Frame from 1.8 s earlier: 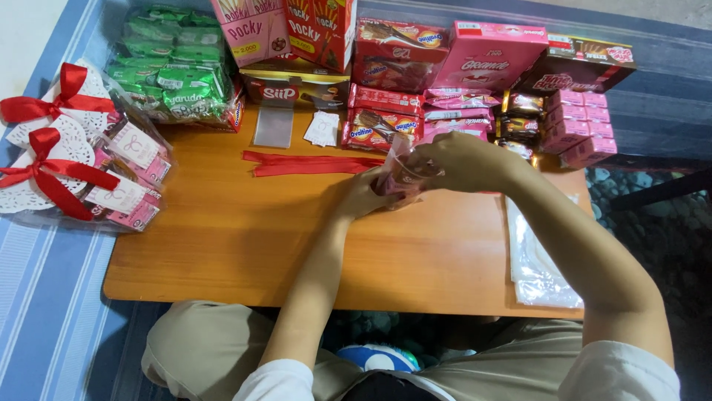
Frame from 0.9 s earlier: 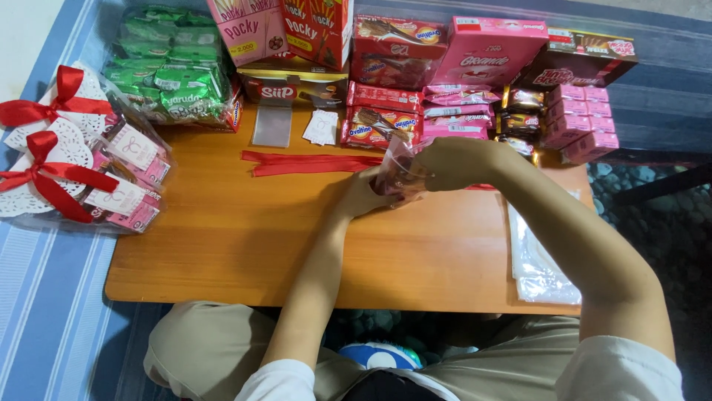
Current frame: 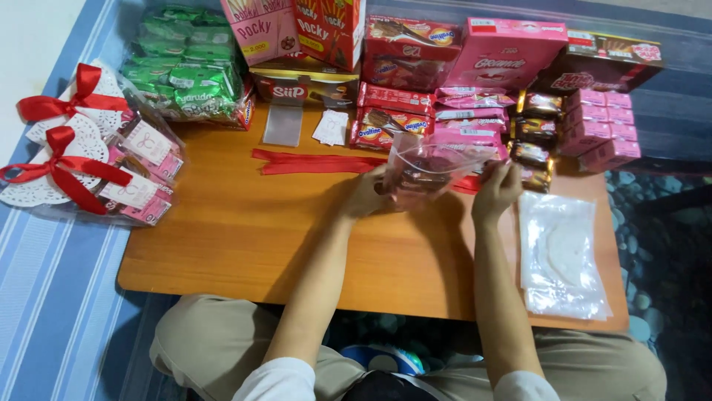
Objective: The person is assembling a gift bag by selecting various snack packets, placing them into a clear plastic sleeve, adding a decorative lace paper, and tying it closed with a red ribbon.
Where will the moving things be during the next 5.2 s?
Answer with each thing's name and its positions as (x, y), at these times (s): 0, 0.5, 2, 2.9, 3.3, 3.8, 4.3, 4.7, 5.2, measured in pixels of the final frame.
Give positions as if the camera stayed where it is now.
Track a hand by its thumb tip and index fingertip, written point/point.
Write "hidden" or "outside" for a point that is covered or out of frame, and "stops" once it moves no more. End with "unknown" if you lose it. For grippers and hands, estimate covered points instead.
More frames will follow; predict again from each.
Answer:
small white paper card: (332, 127) (332, 127) (338, 123) (427, 199) (457, 196) (488, 163) (483, 162) (481, 159) (504, 171)
small clear plastic sleeve: (283, 125) (283, 125) (283, 125) (283, 125) (283, 125) (283, 125) (288, 123) (291, 110) (363, 169)
left hand: (408, 208)/(405, 175) (374, 170)/(365, 141) (330, 131)/(319, 125) (402, 194)/(402, 197) (357, 166)/(356, 165) (280, 131)/(262, 130) (270, 130)/(268, 130) (276, 123)/(274, 119) (348, 157)/(345, 161)
right hand: (510, 161)/(488, 174) (480, 166)/(472, 178) (481, 163)/(460, 175) (425, 208)/(432, 196) (460, 188)/(450, 196) (497, 166)/(492, 166) (489, 163)/(487, 166) (488, 162)/(484, 168) (498, 176)/(505, 184)

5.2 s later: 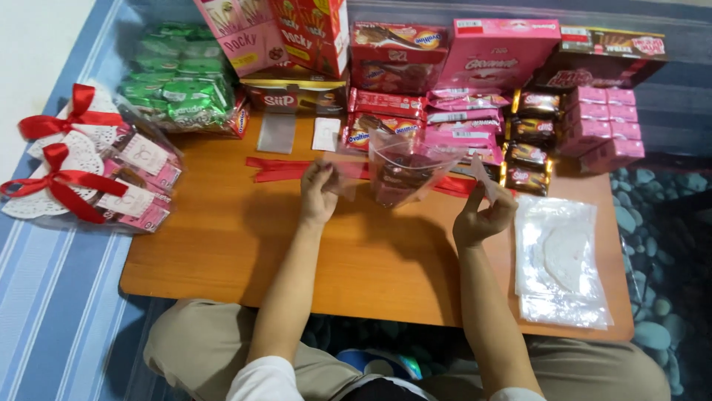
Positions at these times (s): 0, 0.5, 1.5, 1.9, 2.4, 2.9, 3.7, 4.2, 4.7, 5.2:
small white paper card: (482, 178) (457, 195) (421, 199) (411, 202) (403, 204) (406, 206) (402, 200) stops
small clear plastic sleeve: (343, 178) (376, 196) (378, 198) (378, 200) (382, 202) (386, 203) (388, 200) stops
left hand: (331, 165)/(328, 169) (385, 211)/(386, 197) (390, 205)/(385, 197) (390, 208)/(386, 197) (391, 208)/(389, 197) (394, 209)/(391, 198) (391, 210)/(391, 198) (388, 208)/(388, 196) (387, 203)/(388, 195) (388, 201)/(389, 194)
right hand: (483, 182)/(489, 190) (457, 196)/(464, 199) (425, 201)/(429, 202) (428, 202)/(420, 203) (409, 205)/(405, 203) (407, 203)/(405, 206) (408, 201)/(411, 197) (409, 205)/(415, 205) (405, 206)/(411, 207) (404, 206)/(407, 204)

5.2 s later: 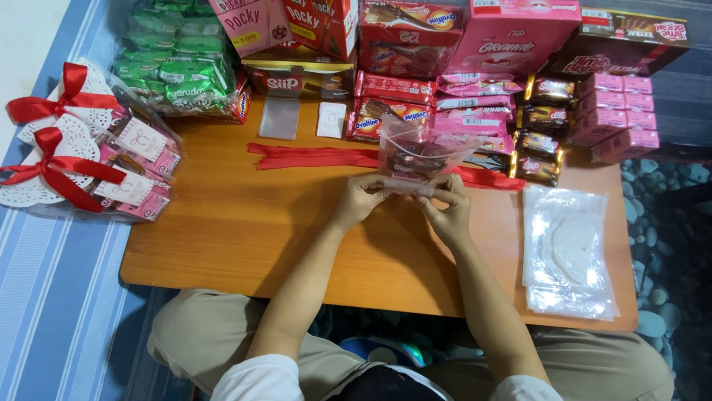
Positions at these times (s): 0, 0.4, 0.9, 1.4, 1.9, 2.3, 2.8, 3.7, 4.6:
small white paper card: (409, 187) (407, 187) (408, 188) (427, 189) (504, 138) (450, 116) (432, 137) (419, 162) (419, 170)
small clear plastic sleeve: (406, 187) (405, 187) (406, 188) (427, 189) (509, 139) (454, 115) (434, 135) (422, 159) (421, 168)
left hand: (400, 189)/(402, 181) (399, 188)/(401, 182) (402, 191)/(402, 186) (389, 189)/(362, 176) (418, 197)/(378, 139) (419, 196)/(380, 138) (416, 193)/(384, 139) (431, 193)/(395, 131) (423, 196)/(400, 139)
right hand: (416, 194)/(419, 193) (415, 197)/(416, 192) (415, 196)/(430, 175) (441, 193)/(441, 193) (511, 146)/(519, 153) (468, 115)/(466, 107) (452, 135)/(446, 128) (427, 163)/(432, 146) (434, 171)/(440, 162)

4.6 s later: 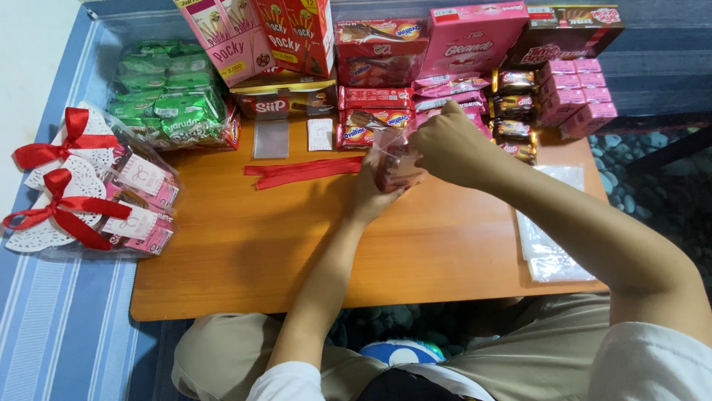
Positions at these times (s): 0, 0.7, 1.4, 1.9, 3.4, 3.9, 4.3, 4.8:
clear zip pouch of snacks: (396, 162) (393, 163) (394, 164) (391, 163) (393, 165) (403, 165) (406, 168) (409, 177)
left hand: (414, 189)/(384, 140) (418, 187)/(391, 144) (416, 192)/(391, 145) (413, 186)/(390, 145) (412, 190)/(395, 159) (406, 197)/(391, 169) (410, 189)/(395, 171) (405, 182)/(396, 170)
right hand: (420, 163)/(425, 154) (417, 170)/(419, 153) (418, 172)/(417, 164) (417, 172)/(414, 166) (398, 151)/(401, 134) (452, 176)/(428, 136) (403, 180)/(416, 167) (401, 185)/(416, 166)

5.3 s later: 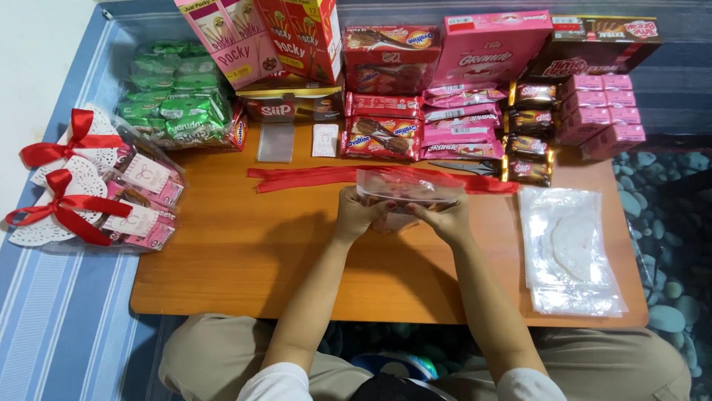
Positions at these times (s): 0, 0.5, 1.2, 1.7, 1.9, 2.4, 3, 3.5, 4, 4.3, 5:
left hand: (393, 202)/(385, 206) (397, 195)/(392, 197) (384, 191)/(380, 197) (389, 193)/(386, 196) (391, 198)/(387, 201) (394, 202)/(394, 199) (401, 202)/(396, 197) (400, 210)/(397, 205) stops
right hand: (398, 205)/(409, 192) (406, 200)/(413, 195) (444, 188)/(427, 203) (419, 196)/(420, 195) (413, 201)/(420, 203) (409, 203)/(415, 201) (410, 208)/(414, 201) stops

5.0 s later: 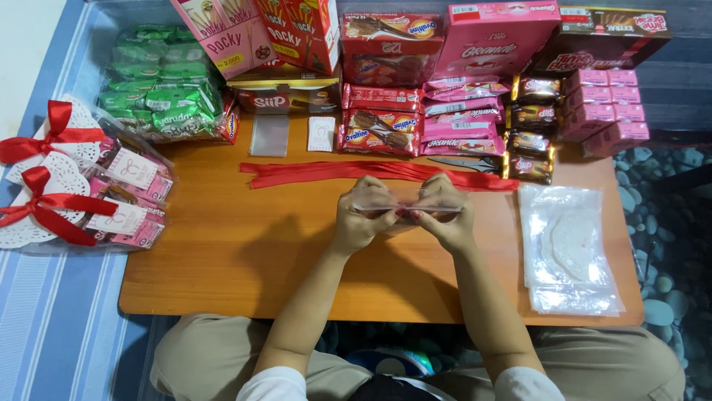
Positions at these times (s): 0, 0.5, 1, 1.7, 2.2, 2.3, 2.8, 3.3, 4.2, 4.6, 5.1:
left hand: (402, 211)/(398, 209) (402, 210)/(398, 207) (397, 206)/(393, 202) (392, 201)/(388, 200) (395, 201)/(390, 199) (395, 201)/(390, 198) (395, 200)/(391, 195) (375, 188)/(371, 196) (388, 195)/(382, 198) (383, 192)/(382, 195) (393, 197)/(386, 203)
right hand: (409, 208)/(417, 204) (411, 205)/(420, 205) (416, 202)/(420, 205) (422, 197)/(425, 200) (425, 199)/(426, 197) (433, 198)/(431, 201) (436, 198)/(440, 205) (449, 194)/(450, 202) (418, 196)/(421, 199) stops

